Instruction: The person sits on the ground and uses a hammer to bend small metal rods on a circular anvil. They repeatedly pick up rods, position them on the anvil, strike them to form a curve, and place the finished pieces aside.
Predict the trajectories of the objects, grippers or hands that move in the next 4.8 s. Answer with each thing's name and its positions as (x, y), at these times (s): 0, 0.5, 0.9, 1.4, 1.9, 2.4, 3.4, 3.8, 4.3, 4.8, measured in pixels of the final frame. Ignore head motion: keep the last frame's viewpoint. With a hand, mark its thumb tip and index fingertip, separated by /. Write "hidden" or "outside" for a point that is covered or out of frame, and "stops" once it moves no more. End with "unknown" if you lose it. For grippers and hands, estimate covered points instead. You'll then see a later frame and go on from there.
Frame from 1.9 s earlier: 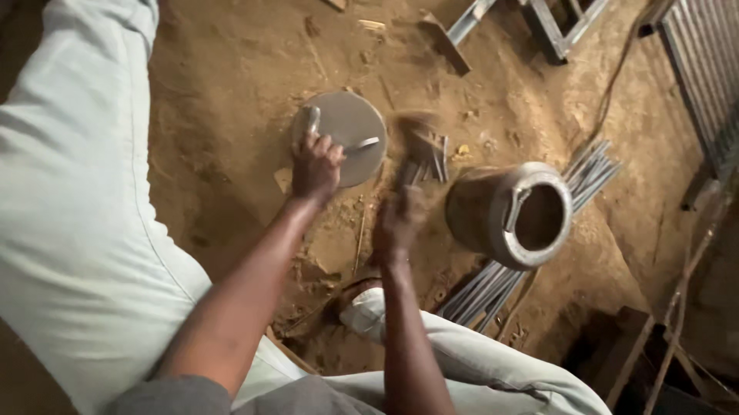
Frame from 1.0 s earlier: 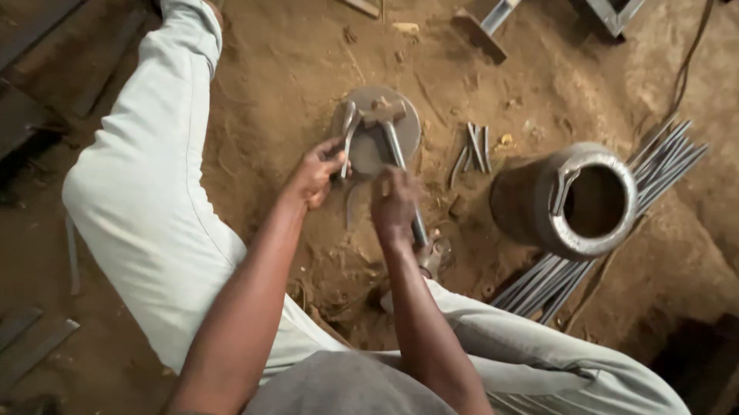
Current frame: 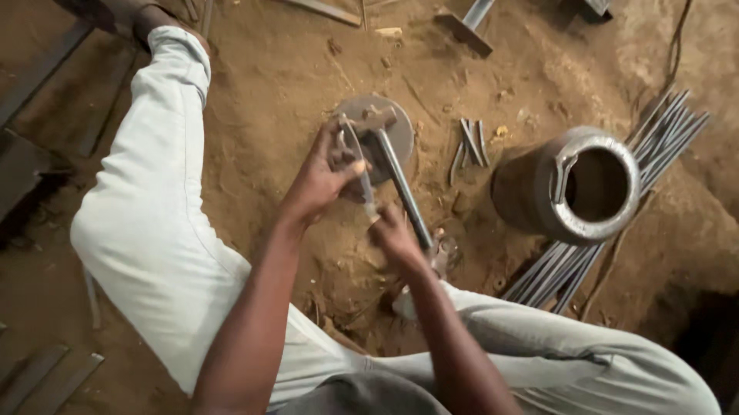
short bent metal rod: (358, 156) (396, 182) (397, 160) (386, 157) (382, 152) (380, 150) (384, 153) (388, 153) (386, 151) (381, 150)
short bent metal rod: (369, 206) (439, 164) (405, 171) (388, 170) (381, 162) (378, 158) (382, 162) (387, 162) (386, 161) (380, 158)
left hand: (361, 170)/(343, 119) (389, 170)/(378, 158) (398, 170)/(389, 150) (372, 155)/(366, 135) (365, 153)/(357, 130) (365, 150)/(359, 132) (376, 156)/(369, 130) (378, 157)/(375, 133) (376, 154)/(372, 131) (366, 148)/(358, 126)
right hand: (370, 218)/(369, 216) (435, 172)/(437, 157) (412, 183)/(417, 167) (421, 187)/(426, 172) (413, 190)/(423, 173) (418, 187)/(423, 175) (422, 184)/(425, 174) (426, 183)/(427, 173) (428, 179)/(426, 170) (421, 178)/(426, 163)

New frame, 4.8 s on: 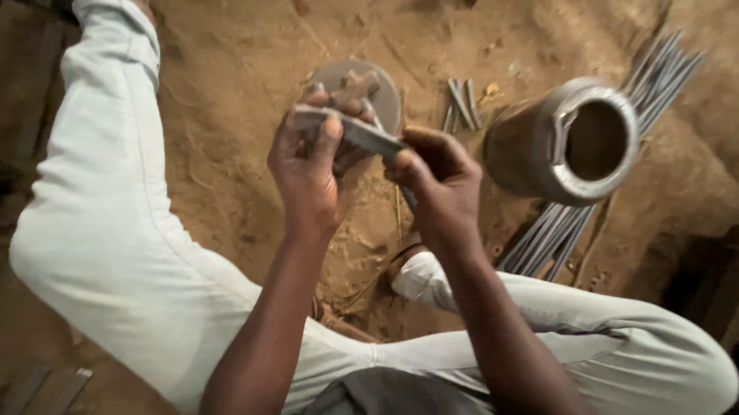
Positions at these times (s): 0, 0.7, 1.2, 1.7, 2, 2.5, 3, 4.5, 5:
short bent metal rod: (352, 122) (349, 124) (346, 127) (347, 124) (348, 127) (347, 127) (355, 131) (324, 145) (311, 163)
short bent metal rod: (350, 134) (348, 135) (345, 138) (345, 135) (347, 137) (346, 138) (353, 141) (319, 150) (306, 168)
left hand: (333, 122)/(322, 96) (319, 127)/(326, 101) (315, 128)/(314, 104) (319, 124)/(316, 108) (320, 126)/(317, 110) (318, 127)/(317, 109) (313, 126)/(313, 108) (277, 123)/(291, 106) (263, 134)/(277, 114)
right hand: (402, 152)/(405, 133) (398, 155)/(401, 140) (398, 155)/(399, 140) (400, 153)/(404, 139) (402, 154)/(405, 139) (402, 152)/(402, 137) (466, 137)/(423, 124) (352, 196)/(365, 176) (337, 218)/(350, 201)

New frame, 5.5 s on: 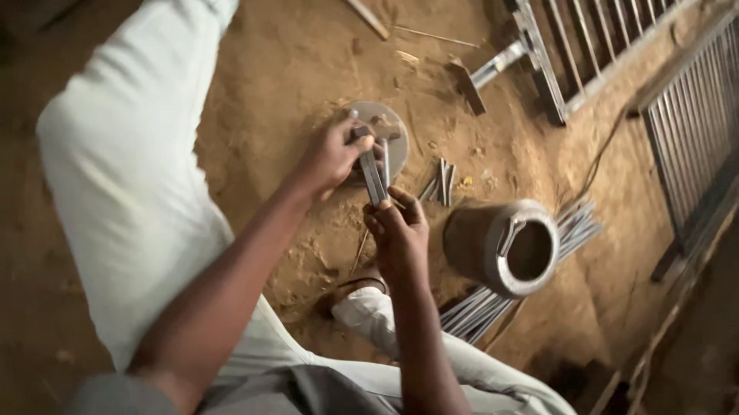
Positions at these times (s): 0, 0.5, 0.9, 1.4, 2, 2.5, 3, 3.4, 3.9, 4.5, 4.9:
metal-handled hammer: (386, 168) (386, 168) (386, 168) (390, 166) (408, 151) stops
short bent metal rod: (373, 169) (362, 175) (359, 173) (332, 169) (339, 180) (342, 175) (355, 150) (350, 155) (332, 146) (355, 163) (355, 163)
short bent metal rod: (367, 172) (356, 176) (353, 176) (328, 174) (335, 183) (337, 177) (356, 155) (358, 157) (361, 159) stops
left hand: (372, 139)/(373, 139) (373, 151)/(377, 149) (365, 152)/(367, 147) (328, 145)/(326, 145) (333, 159)/(336, 154) (349, 157)/(349, 146) (342, 158)/(344, 144) (334, 154)/(337, 161) (331, 148)/(337, 136) (361, 147)/(361, 135) (359, 145)/(361, 135)
right hand: (387, 203)/(388, 193) (367, 207)/(364, 195) (363, 201)/(360, 196) (382, 208)/(390, 206) (373, 180)/(378, 176) (350, 178)/(346, 171) (383, 163)/(380, 151) (376, 155)/(365, 149) (380, 131)/(376, 126) (368, 153)/(366, 148) (362, 154)/(361, 150)

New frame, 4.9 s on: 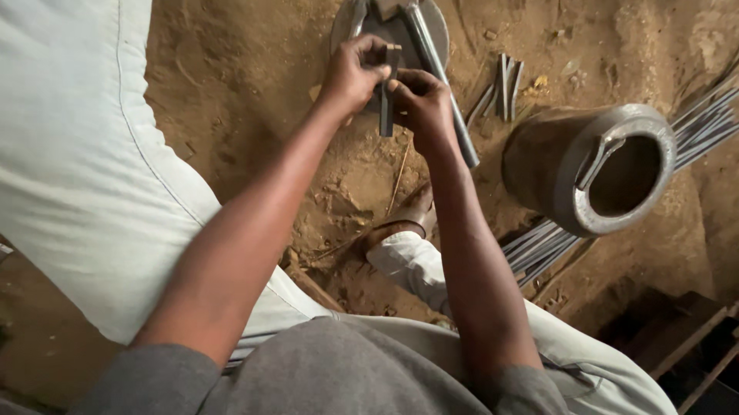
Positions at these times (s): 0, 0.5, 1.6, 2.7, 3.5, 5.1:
metal-handled hammer: (435, 63) (435, 63) (465, 152) (411, 162) stops
short bent metal rod: (385, 95) (382, 98) (398, 96) (412, 113) (475, 159) (476, 147)
short bent metal rod: (390, 95) (389, 98) (391, 98) (417, 115) (478, 163) (478, 153)
left hand: (389, 69)/(391, 55) (388, 72)/(384, 59) (389, 71)/(388, 61) (411, 87)/(413, 72) (236, 14)/outside unknown
right hand: (391, 83)/(390, 77) (397, 83)/(401, 75) (434, 161)/(428, 166) (389, 126)/(381, 125) (447, 166)/(443, 171) (503, 114)/(509, 112)

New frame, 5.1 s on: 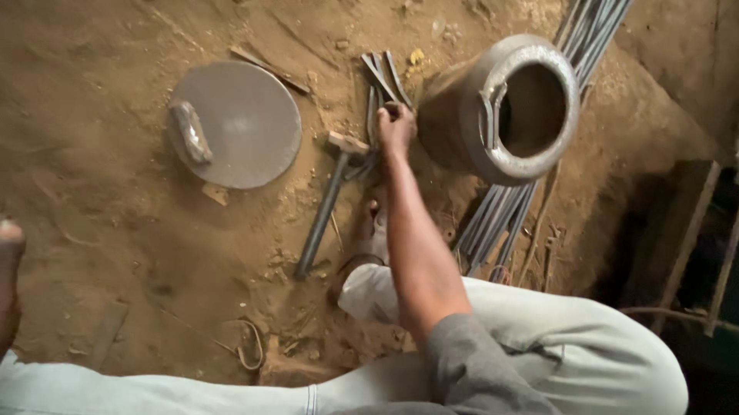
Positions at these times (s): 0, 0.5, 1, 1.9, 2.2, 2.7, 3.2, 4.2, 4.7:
metal-handled hammer: (330, 195) (330, 195) (330, 195) (330, 195) (330, 195) (337, 187) (354, 180) (281, 177) (280, 192)
short square metal rod: (380, 78) (383, 73) (387, 82) (195, 144) (204, 137) (204, 127) (209, 135) (210, 139) (203, 139)
right hand: (384, 108)/(389, 103) (385, 85)/(387, 83) (388, 85)/(384, 86) (221, 137)/(208, 131) (252, 128)/(258, 104) (320, 190)/(351, 182) (349, 165)/(345, 168) (263, 209)/(269, 189) (279, 203)/(284, 204)

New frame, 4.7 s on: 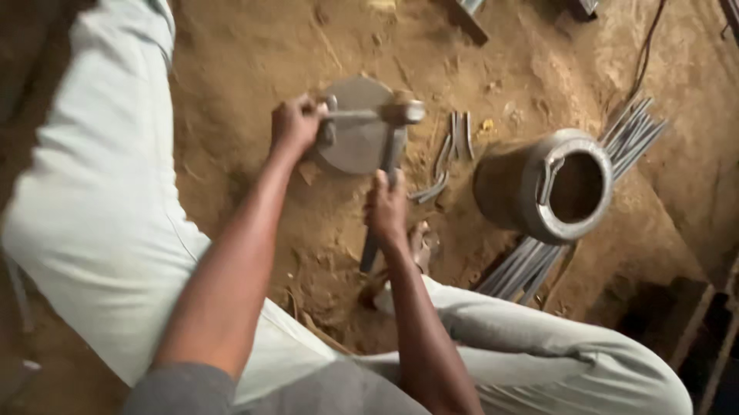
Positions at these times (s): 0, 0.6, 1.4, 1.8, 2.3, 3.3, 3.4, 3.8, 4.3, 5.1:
metal-handled hammer: (388, 167) (376, 161) (439, 146) (374, 161) (463, 157) (373, 174) (380, 175) (380, 181) (382, 178) (380, 162)
left hand: (334, 98)/(320, 101) (331, 101)/(319, 105) (326, 105)/(316, 108) (331, 93)/(321, 89) (328, 102)/(313, 107) (331, 109)/(322, 120) (329, 104)/(321, 116) (325, 102)/(318, 111) (327, 108)/(323, 117) (325, 109)/(311, 115)
right hand: (404, 163)/(400, 169) (367, 167)/(367, 172) (438, 159)/(425, 170) (396, 163)/(387, 176) (406, 173)/(410, 168) (365, 180)/(365, 194) (372, 180)/(371, 195) (375, 180)/(371, 194) (378, 178)/(370, 192) (373, 171)/(368, 177)

